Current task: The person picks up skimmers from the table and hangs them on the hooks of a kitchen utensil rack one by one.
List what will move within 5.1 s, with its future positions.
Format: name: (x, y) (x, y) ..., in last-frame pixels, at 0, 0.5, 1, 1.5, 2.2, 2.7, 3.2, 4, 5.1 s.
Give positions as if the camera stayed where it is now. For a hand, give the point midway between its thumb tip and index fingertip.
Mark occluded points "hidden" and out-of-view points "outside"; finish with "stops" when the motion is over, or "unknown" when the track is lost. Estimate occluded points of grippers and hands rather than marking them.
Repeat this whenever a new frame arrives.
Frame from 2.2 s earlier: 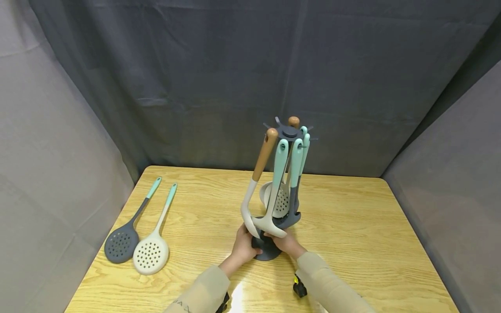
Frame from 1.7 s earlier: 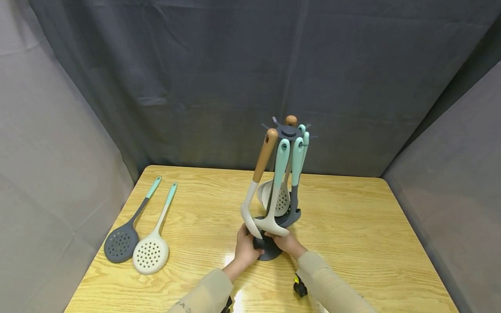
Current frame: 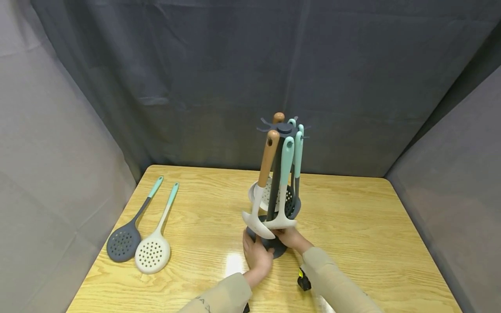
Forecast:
left hand: (273, 236) (271, 236) (269, 233) (267, 234) (269, 234) (270, 236) (270, 236) (271, 237) (196, 195)

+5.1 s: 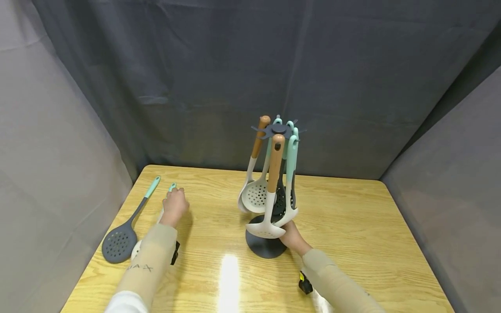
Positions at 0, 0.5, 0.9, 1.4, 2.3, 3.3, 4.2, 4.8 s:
white skimmer with mint handle: (157, 225) (157, 228) (157, 228) (157, 228) (183, 195) (205, 183) (223, 189) (231, 191)
left hand: (195, 196) (181, 204) (179, 206) (177, 208) (198, 178) (219, 172) (237, 179) (244, 179)

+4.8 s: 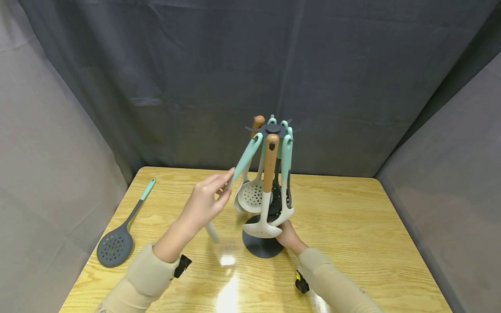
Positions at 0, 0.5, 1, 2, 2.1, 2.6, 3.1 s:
white skimmer with mint handle: (226, 191) (237, 191) (243, 190) stops
left hand: (240, 179) (247, 181) (253, 181) (254, 181) (253, 181) (210, 165) (166, 183)

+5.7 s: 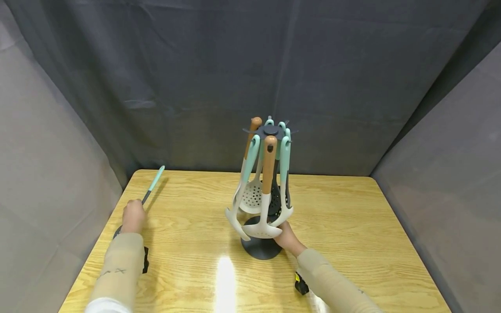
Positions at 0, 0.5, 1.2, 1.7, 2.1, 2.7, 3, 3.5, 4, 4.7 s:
dark gray skimmer with mint handle: (137, 210) (167, 181) (195, 168) (204, 168) (209, 169) (217, 172) (221, 173) (229, 177) (234, 179) (236, 180)
left hand: (151, 208) (176, 179) (203, 168) (212, 168) (216, 168) (224, 172) (227, 173) (235, 177) (239, 180) (242, 181)

